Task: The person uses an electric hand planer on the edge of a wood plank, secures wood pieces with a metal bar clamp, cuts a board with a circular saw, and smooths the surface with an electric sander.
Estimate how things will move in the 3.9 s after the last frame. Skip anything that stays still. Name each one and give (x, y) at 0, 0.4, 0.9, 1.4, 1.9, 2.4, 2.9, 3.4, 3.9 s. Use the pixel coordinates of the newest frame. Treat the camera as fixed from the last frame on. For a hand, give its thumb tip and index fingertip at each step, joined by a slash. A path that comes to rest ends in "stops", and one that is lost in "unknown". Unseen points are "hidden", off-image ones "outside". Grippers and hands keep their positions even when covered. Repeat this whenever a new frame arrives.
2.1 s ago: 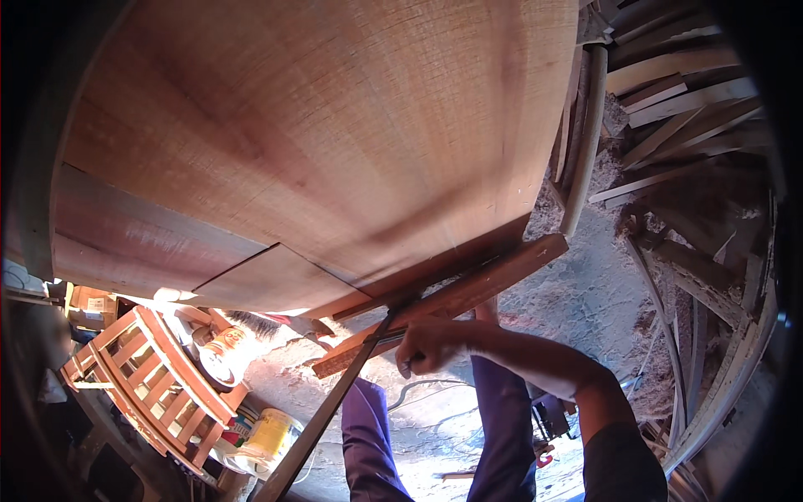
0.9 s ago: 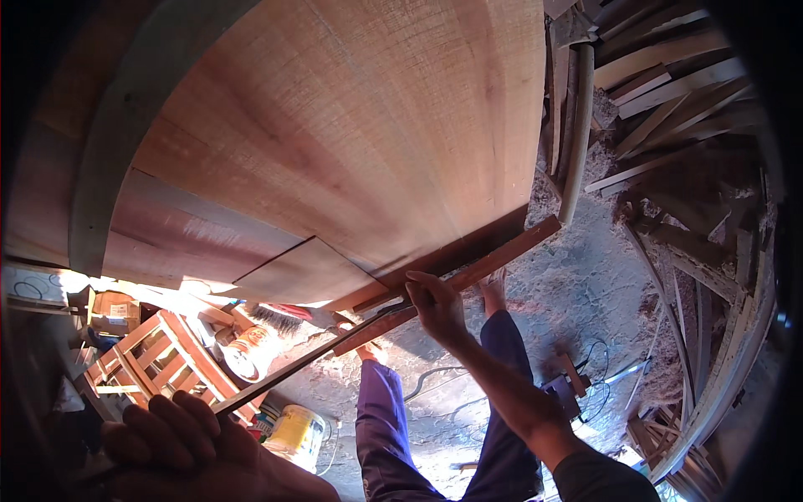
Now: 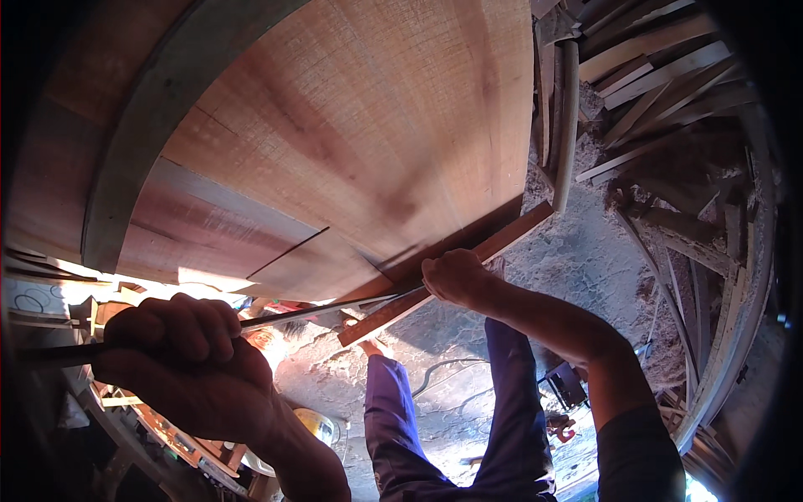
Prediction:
metal bar clamp: (295, 314) (288, 304) (289, 278) (267, 224) (545, 350) stops
wide orange-brown wooden board: (452, 270) (447, 275) (453, 293) (477, 293) (578, 334) (650, 414) (712, 389) (745, 375) (723, 384)
left hand: (100, 360)/(158, 342) (97, 328)/(154, 305) (92, 233)/(138, 233) (190, 110)/(191, 105) (296, 256)/(269, 235) (588, 369)/(569, 370) (723, 334)/(698, 341) (755, 323)/(740, 322) (737, 351)/(727, 350)
right hand: (424, 284)/(440, 279) (456, 259)/(446, 250) (468, 287)/(464, 282) (485, 300)/(483, 294) (559, 347)/(564, 332) (621, 417)/(637, 400) (708, 403)/(725, 388) (692, 444)/(684, 445) (671, 445)/(653, 437)

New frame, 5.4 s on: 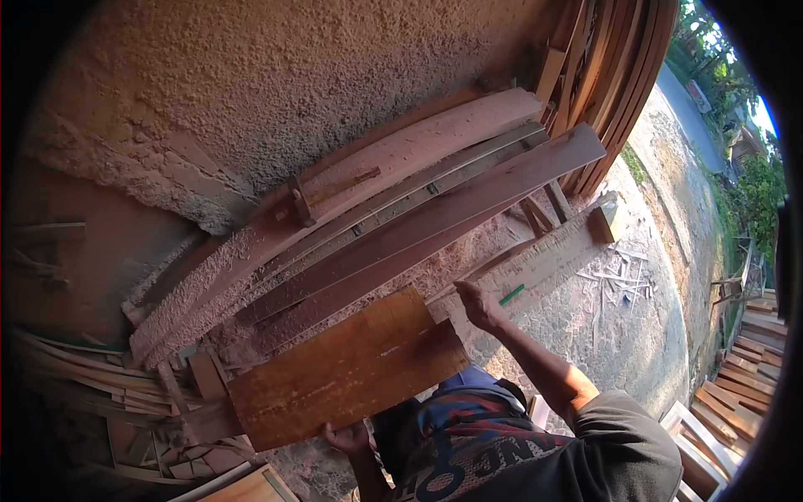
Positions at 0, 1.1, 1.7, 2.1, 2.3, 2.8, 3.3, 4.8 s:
wide orange-brown wooden board: (345, 370) (370, 354) (412, 338) (428, 311) (425, 327) (432, 321) (444, 317) (473, 295)
green pencil: (511, 295) (506, 263) (550, 234) (546, 236) (544, 237) (549, 251) (590, 253) hidden
small wooden block: (604, 225) (604, 225) (604, 225) (604, 225) (604, 225) (604, 225) (604, 225) (590, 283)
left hand: (326, 425)/(329, 403) (350, 399)/(347, 397) (407, 360)/(394, 362) (414, 342)/(402, 343) (402, 369)/(393, 370) (399, 378)/(396, 366) (418, 367)/(414, 354) (446, 318)/(441, 317)
right hand: (463, 291)/(457, 286) (517, 272)/(516, 267) (556, 242)/(554, 236) (569, 231)/(568, 224) (548, 253)/(546, 245) (551, 261)/(548, 257) (587, 262)/(586, 254) (614, 291)/(622, 289)

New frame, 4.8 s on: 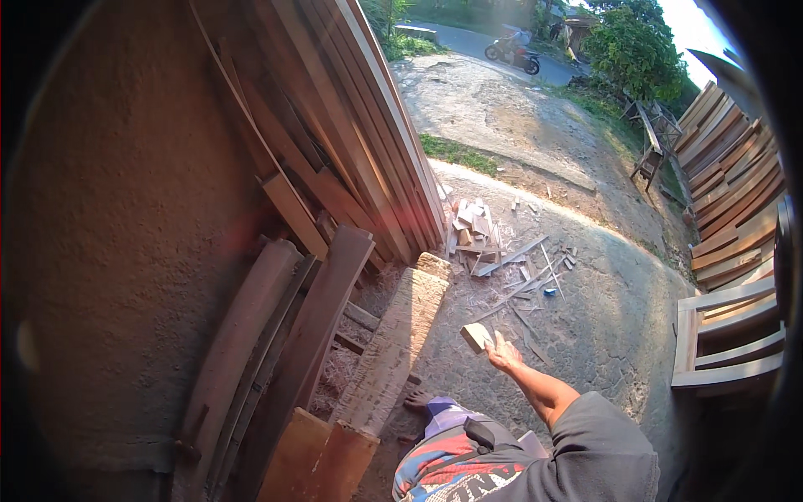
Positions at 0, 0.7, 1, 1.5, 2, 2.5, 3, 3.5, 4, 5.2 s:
wide orange-brown wooden board: (316, 464) (327, 457) (330, 457) (348, 417) (356, 407) (350, 417) (338, 453) (338, 453) (338, 453) hidden
small wooden block: (476, 336) (448, 349) stops
left hand: (320, 482)/(328, 474) (333, 500)/(343, 489) (341, 501)/(351, 488) (355, 473)/(368, 462) (353, 465)/(367, 456) (357, 484)/(364, 474) (399, 482)/(405, 474) (498, 491)/(501, 479) (521, 473)/(518, 463) (502, 434)/(503, 427)
right hand: (485, 347)/(498, 332) (505, 444)/(490, 439) (481, 430)/(461, 425) (482, 402)/(482, 404) (490, 381)/(490, 378) (494, 372)/(493, 369) (493, 366)/(488, 365) (439, 397)/(435, 396) (422, 498)/(422, 497) outside

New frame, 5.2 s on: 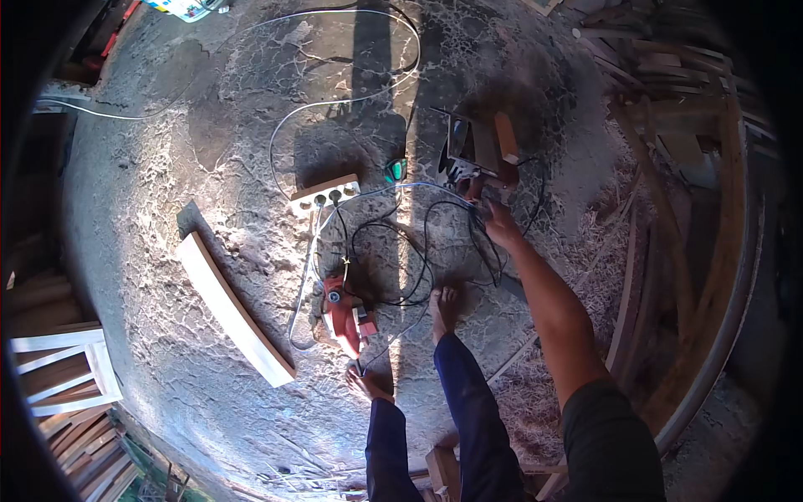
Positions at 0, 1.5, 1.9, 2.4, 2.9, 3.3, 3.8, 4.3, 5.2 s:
circular saw: (474, 161) (495, 143) (494, 324) (323, 494) (332, 449) (340, 428) (300, 452) (364, 434) outside
T-shaped wood and metal saw guide: (506, 136) hidden (402, 309) (297, 432) (311, 400) (347, 394) (335, 418) (255, 376) (223, 414)
left hand: outside (376, 489)/(373, 486) (348, 427)/(338, 416) (323, 421)/(325, 423) (310, 390)/(307, 391) (319, 380)/(307, 379) (306, 424)/(309, 419) (248, 382)/(259, 386) (262, 441)/(259, 427)
right hand: (485, 213)/(480, 201) (500, 188)/(486, 173) (534, 339)/(493, 263) outside/(332, 484) (349, 494)/(334, 466) (368, 469)/(358, 448) (342, 459)/(333, 422) (390, 445)/(442, 404) outside

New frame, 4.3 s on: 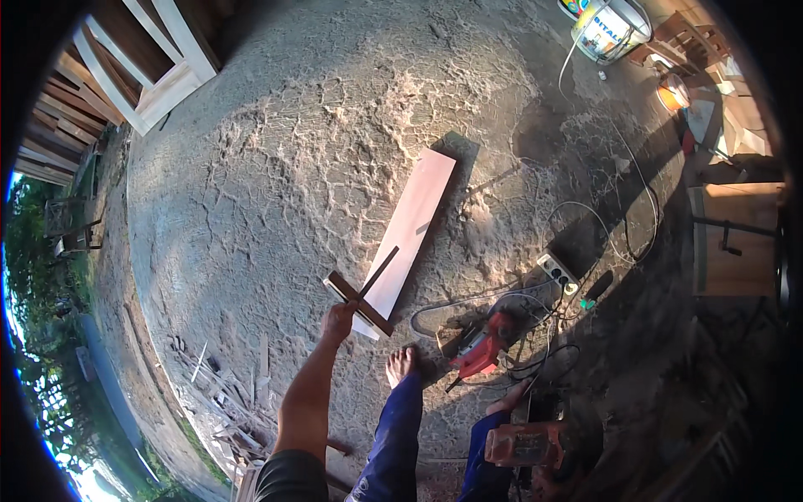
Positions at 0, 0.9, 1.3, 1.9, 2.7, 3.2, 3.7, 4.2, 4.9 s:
circular saw: (540, 446) outside outside outside outside outside outside outside outside
T-shaped wood and metal saw guide: (360, 302) (338, 317) hidden hidden hidden hidden hidden hidden hidden
left hand: (356, 303)/(352, 312) (334, 371)/(339, 354) (418, 422)/(421, 405) outside outside outside outside outside outside
right hand: (539, 461)/(565, 452) outside outside outside outside outside outside outside outside

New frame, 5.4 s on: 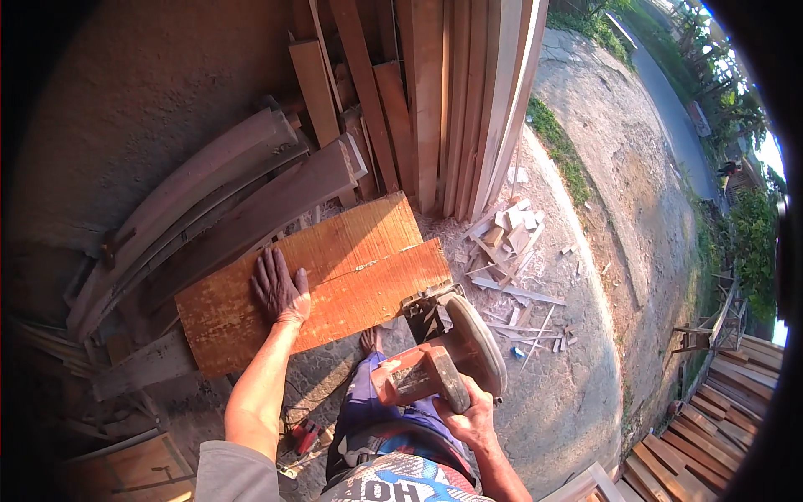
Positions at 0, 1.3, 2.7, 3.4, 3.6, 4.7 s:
circular saw: (443, 351) (437, 349) (435, 345) (432, 338) (431, 337) (423, 317)
right hand: (437, 401)/(446, 374) (430, 397)/(440, 381) (431, 395)/(440, 383) (430, 387)/(441, 378) (430, 385)/(440, 375) (424, 363)/(429, 351)

